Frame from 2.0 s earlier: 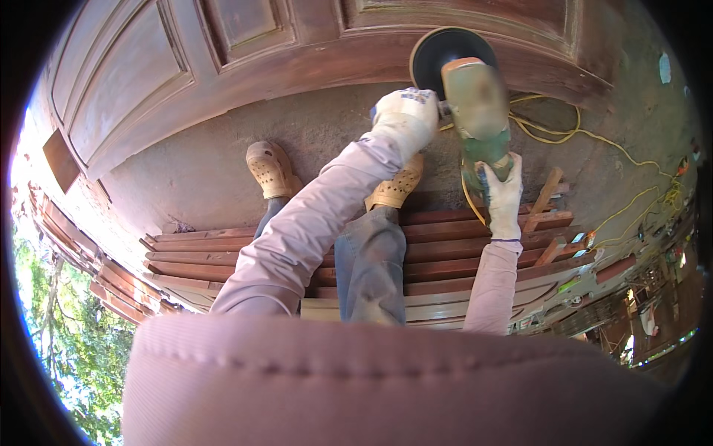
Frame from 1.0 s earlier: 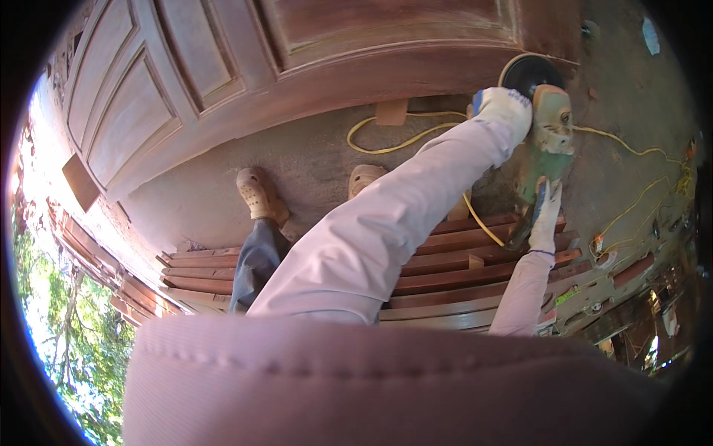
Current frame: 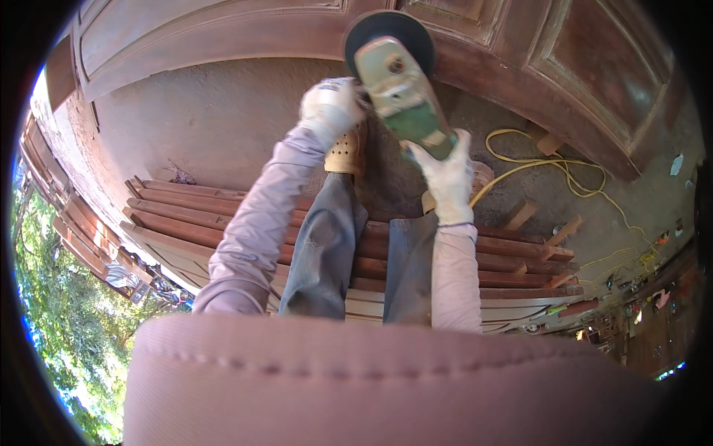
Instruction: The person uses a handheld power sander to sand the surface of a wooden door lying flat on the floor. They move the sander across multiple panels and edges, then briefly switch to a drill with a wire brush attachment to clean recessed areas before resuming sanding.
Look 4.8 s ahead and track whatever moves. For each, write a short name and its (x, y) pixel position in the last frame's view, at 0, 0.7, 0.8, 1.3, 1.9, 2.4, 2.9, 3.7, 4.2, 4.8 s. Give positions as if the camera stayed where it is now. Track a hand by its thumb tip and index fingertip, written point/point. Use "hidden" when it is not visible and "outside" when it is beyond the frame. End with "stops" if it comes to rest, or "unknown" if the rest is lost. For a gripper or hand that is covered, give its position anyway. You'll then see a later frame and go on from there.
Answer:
green disc sander: (403, 100) (517, 146) (534, 162) (520, 153) (311, 79) (420, 94) (486, 122) (472, 115) (536, 152) (287, 232)
left hand: (365, 100)/(356, 94) (481, 137)/(471, 132) (502, 148)/(497, 144) (486, 141)/(479, 135) (289, 89)/(278, 87) (374, 96)/(370, 94) (440, 104)/(435, 102) (433, 106)/(420, 104) (510, 133)/(502, 127) (248, 278)/(233, 288)
right hand: (408, 146)/(447, 133) (504, 188)/(524, 182) (520, 198)/(536, 193) (507, 191)/(523, 185) (328, 122)/(371, 103) (424, 143)/(455, 132) (473, 166)/(488, 160) (471, 161)/(495, 154) (519, 188)/(526, 186) (339, 300)/(361, 237)

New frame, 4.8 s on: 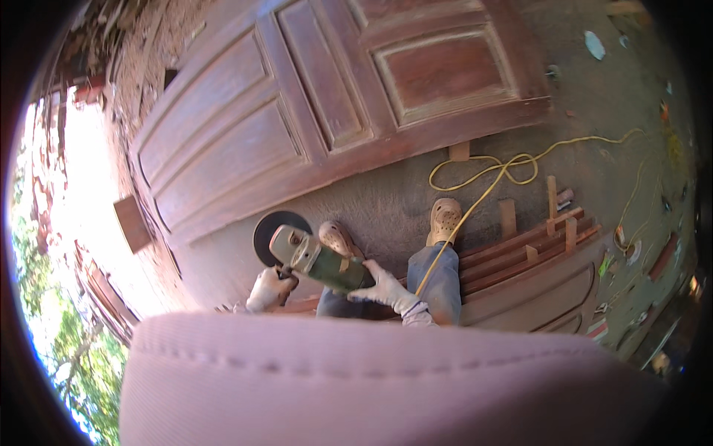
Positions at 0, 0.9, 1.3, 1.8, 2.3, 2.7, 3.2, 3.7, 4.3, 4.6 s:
green disc sander: (312, 256) (423, 409) (570, 340) (689, 151) hidden (670, 104) hidden hidden (641, 80) (645, 88)
left hand: (295, 279)/(288, 288) (342, 437)/(333, 430) (495, 407)/(475, 408) (678, 179)/(650, 182) unknown
right hand: (352, 297)/(360, 263) (462, 384)/(474, 340) (586, 333)/(588, 322) (655, 286)/(655, 281) (662, 262)/(661, 260) (685, 190)/(676, 188) (686, 170)/(675, 166) unknown

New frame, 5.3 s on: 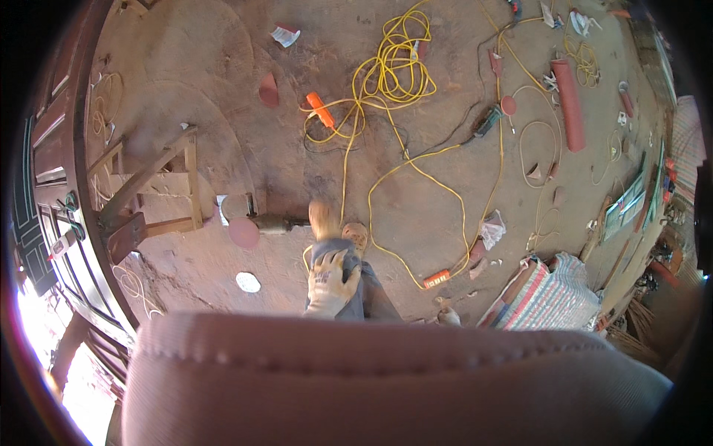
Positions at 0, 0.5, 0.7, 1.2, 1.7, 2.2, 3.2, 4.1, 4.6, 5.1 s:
orange power strip with yellow lead: (320, 109) (320, 109) (320, 109) (333, 90) (332, 112) (359, 134) (360, 135) (379, 122) (383, 129) (434, 124)
yellow cord with pale yellow plug: hidden hidden hidden (328, 101) (332, 134) (358, 161) (350, 163) (365, 143) (363, 151) (420, 145)
yellow cord with reddish plug: hidden hidden hidden (331, 83) (330, 98) (364, 134) (344, 128) (353, 113) (361, 116) (519, 345)
left hand: (357, 268)/(345, 251) (352, 244)/(343, 234) (368, 237)/(353, 231) (331, 130)/(302, 128) (334, 139)/(330, 144) (358, 157)/(362, 166) (345, 138)/(334, 131) (350, 115)/(343, 120) (335, 113)/(337, 121) (350, 139)/(346, 132)
right hand: (440, 312)/(438, 312) (406, 165)/(410, 156) (362, 116)/(366, 99) (373, 91)/(367, 86) (388, 88)/(386, 78) (372, 147)/(363, 150) (366, 136)/(357, 146) (378, 120)/(375, 131) (387, 129)/(380, 136) (431, 137)/(428, 137)

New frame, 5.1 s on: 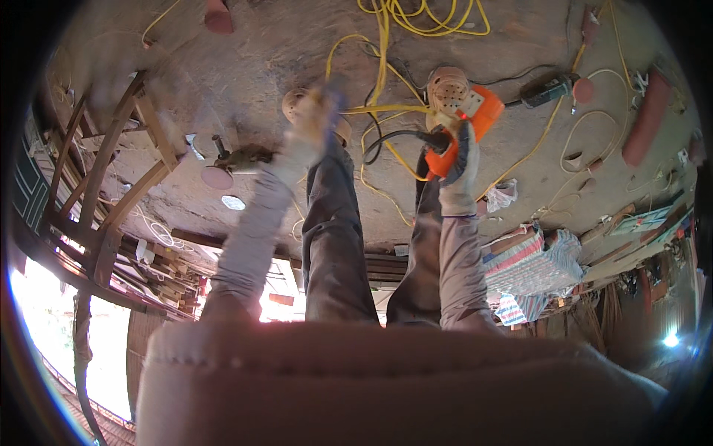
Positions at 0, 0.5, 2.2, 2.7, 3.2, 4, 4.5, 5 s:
orange power strip with yellow lead: (466, 129) (427, 233) (533, 421) (556, 422) (587, 444) outside (279, 420) (247, 291)
blue corded drill with wire brush: (546, 90) (546, 90) (546, 90) (546, 90) (546, 90) (546, 90) (546, 90) (554, 189)
yellow cord with pale yellow plug: (442, 115) (380, 235) (576, 215) (114, 84) (189, 162) stops
left hand: (327, 107)/(323, 91) (270, 155)/(261, 155) (436, 427)/(431, 430) (196, 397)/(177, 382) (482, 348)/(477, 325) outside outside (200, 361)/(196, 349)
right hand: (456, 136)/(454, 124) (420, 278)/(425, 230) (521, 431)/(535, 420) (551, 429)/(562, 417) (601, 437)/(612, 426) outside (470, 356)/(478, 353) outside

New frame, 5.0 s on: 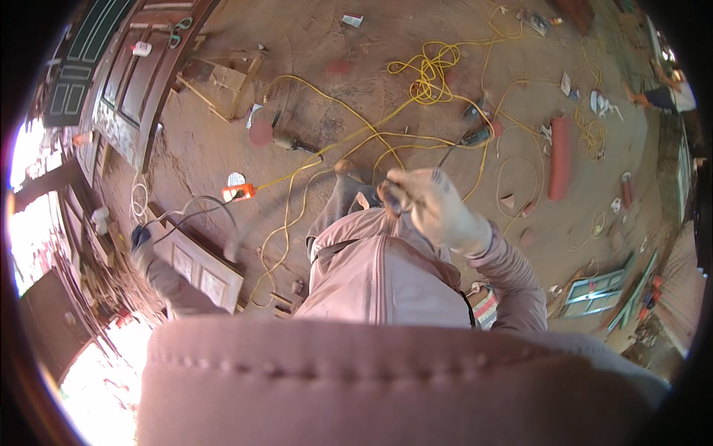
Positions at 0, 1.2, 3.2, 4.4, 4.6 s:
orange power strip with yellow lead: (238, 192) (290, 154) stops
blue corded drill with wire brush: (476, 136) hidden (188, 313) (192, 344) (192, 336)
left hand: (138, 212)/(143, 205) (286, 209)/(307, 192) (176, 347)/(171, 338) (170, 353)/(168, 349) (169, 342)/(168, 339)
right hand: (385, 196)/(386, 191) (362, 182)/(353, 178) (100, 239)/(93, 227) (169, 355)/(167, 360) (167, 346)/(164, 347)

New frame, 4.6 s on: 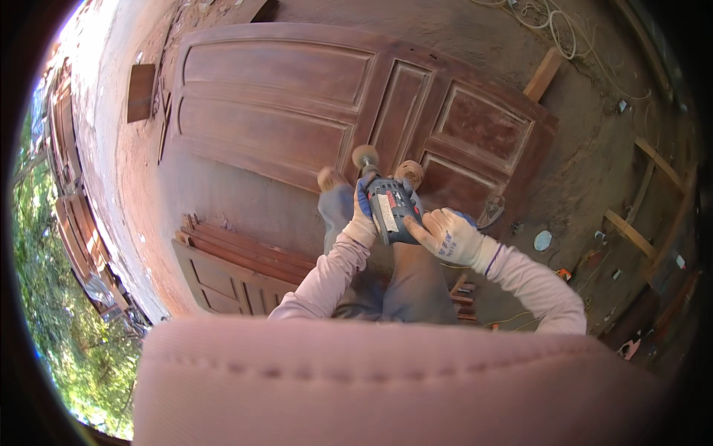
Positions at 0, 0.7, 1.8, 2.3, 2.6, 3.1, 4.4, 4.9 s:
blue corded drill with wire brush: (391, 209) (424, 126) (399, 110) (404, 112) (411, 110) (414, 112) (420, 115) (425, 116)
left hand: (374, 174)/(394, 177) (420, 97)/(431, 101) (404, 85)/(407, 87) (411, 87)/(413, 93) (415, 85)/(417, 89) (422, 88)/(423, 92) (429, 91)/(431, 94) (433, 92)/(435, 96)
right hand: (431, 236)/(412, 216) (477, 158)/(463, 149) (438, 126)/(428, 131) (441, 132)/(431, 137) (444, 130)/(434, 135) (443, 136)/(432, 139) (450, 141)/(439, 142) (451, 141)/(442, 144)

